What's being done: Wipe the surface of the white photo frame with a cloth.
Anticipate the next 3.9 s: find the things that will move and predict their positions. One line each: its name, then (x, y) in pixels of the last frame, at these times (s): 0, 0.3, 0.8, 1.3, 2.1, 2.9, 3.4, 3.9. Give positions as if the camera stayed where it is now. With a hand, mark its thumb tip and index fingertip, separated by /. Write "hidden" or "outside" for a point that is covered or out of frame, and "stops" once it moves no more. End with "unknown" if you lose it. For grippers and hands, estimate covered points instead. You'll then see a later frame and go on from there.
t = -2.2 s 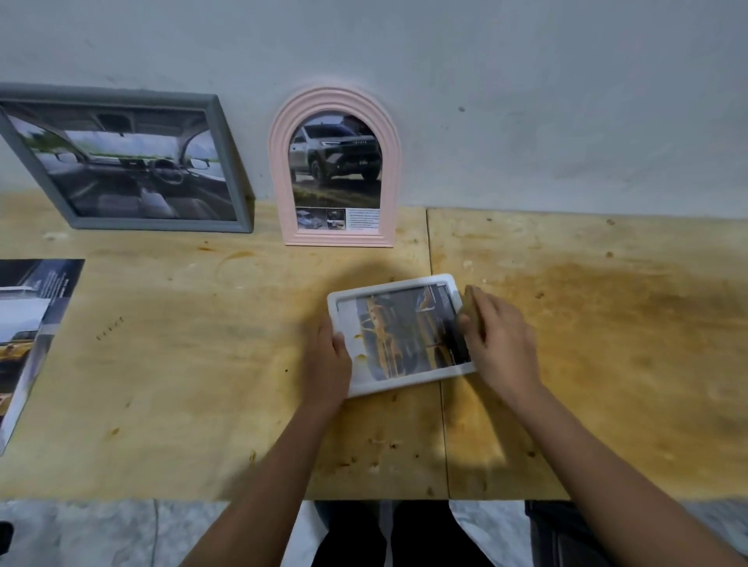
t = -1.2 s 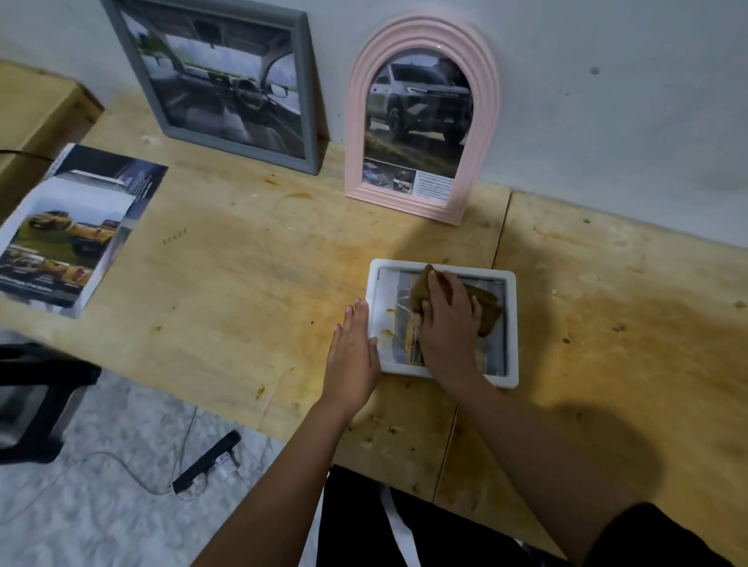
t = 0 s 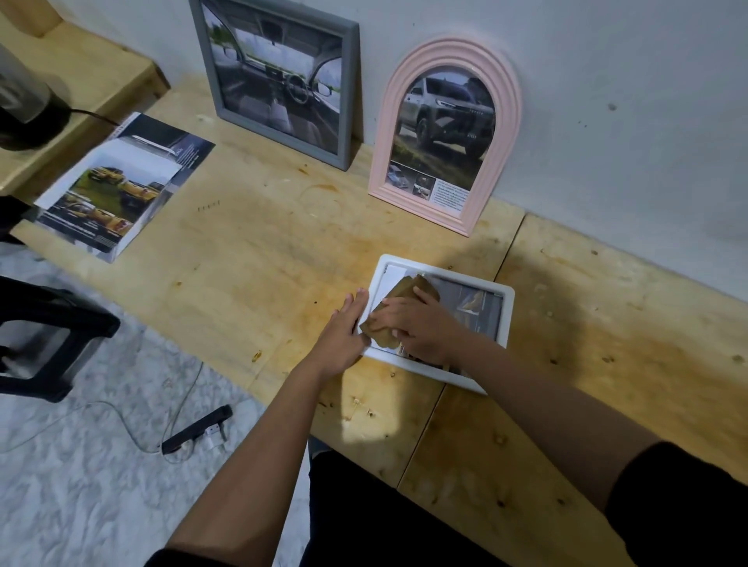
white photo frame: (435, 321) (435, 323) (436, 325) (431, 321) (430, 322) (435, 327) (434, 324) (486, 283)
brown cloth: (400, 306) (421, 322) (444, 284) (469, 312) (422, 314) (571, 379) (575, 385) (575, 385)
left hand: (367, 333)/(365, 288) (365, 333)/(365, 287) (366, 336)/(361, 287) (364, 331)/(362, 288) (365, 327)/(369, 288) (365, 329)/(364, 291) (366, 336)/(364, 310) (368, 231)/(404, 234)
right hand: (392, 329)/(368, 321) (428, 344)/(404, 352) (459, 281)/(445, 274) (482, 319)/(485, 303) (457, 294)/(440, 291) (603, 367)/(601, 366) (491, 362)/(507, 346) (492, 358)/(520, 326)

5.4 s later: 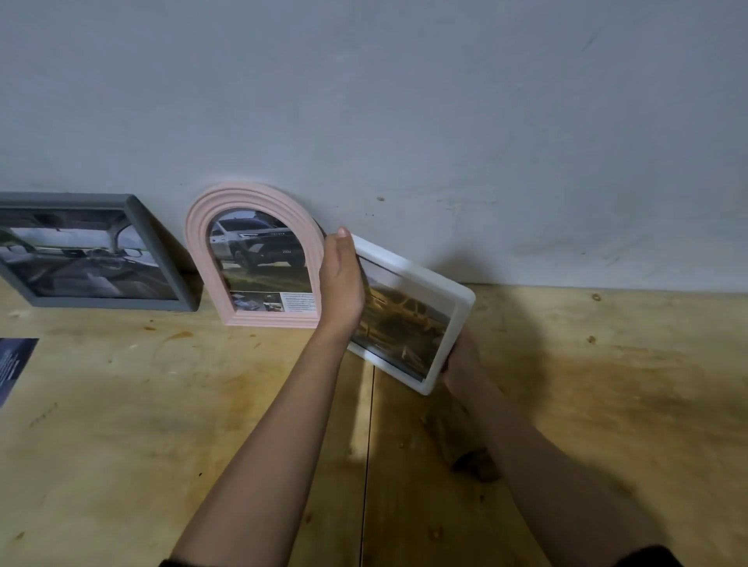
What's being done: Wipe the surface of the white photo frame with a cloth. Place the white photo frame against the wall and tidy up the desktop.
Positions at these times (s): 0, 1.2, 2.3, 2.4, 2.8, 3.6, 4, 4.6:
brown cloth: (463, 442) (408, 528) outside outside outside outside outside outside
left hand: (346, 232)/(365, 240) (120, 484)/(134, 453) (122, 532)/(141, 495) (118, 545)/(153, 526) (69, 557)/outside (56, 492)/(55, 517) (35, 486)/(39, 509) (26, 515)/(35, 531)
right hand: (433, 329)/(425, 325) (410, 515)/(442, 492) outside/(175, 566) outside outside (159, 522)/(134, 498) (140, 542)/(138, 535) outside/(132, 518)

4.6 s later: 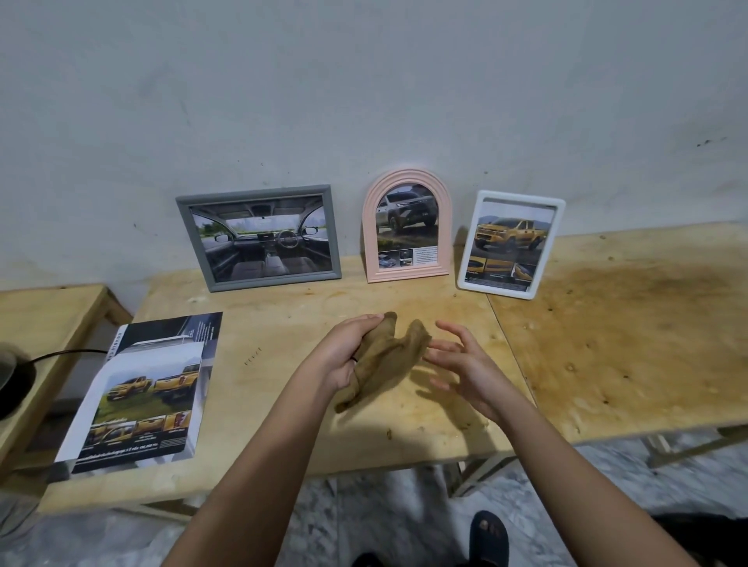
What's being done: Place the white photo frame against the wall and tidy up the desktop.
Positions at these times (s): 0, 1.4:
brown cloth: (385, 360) (435, 367)
left hand: (387, 315)/(395, 322) (390, 360)/(381, 334)
right hand: (427, 352)/(429, 326) (469, 353)/(471, 325)

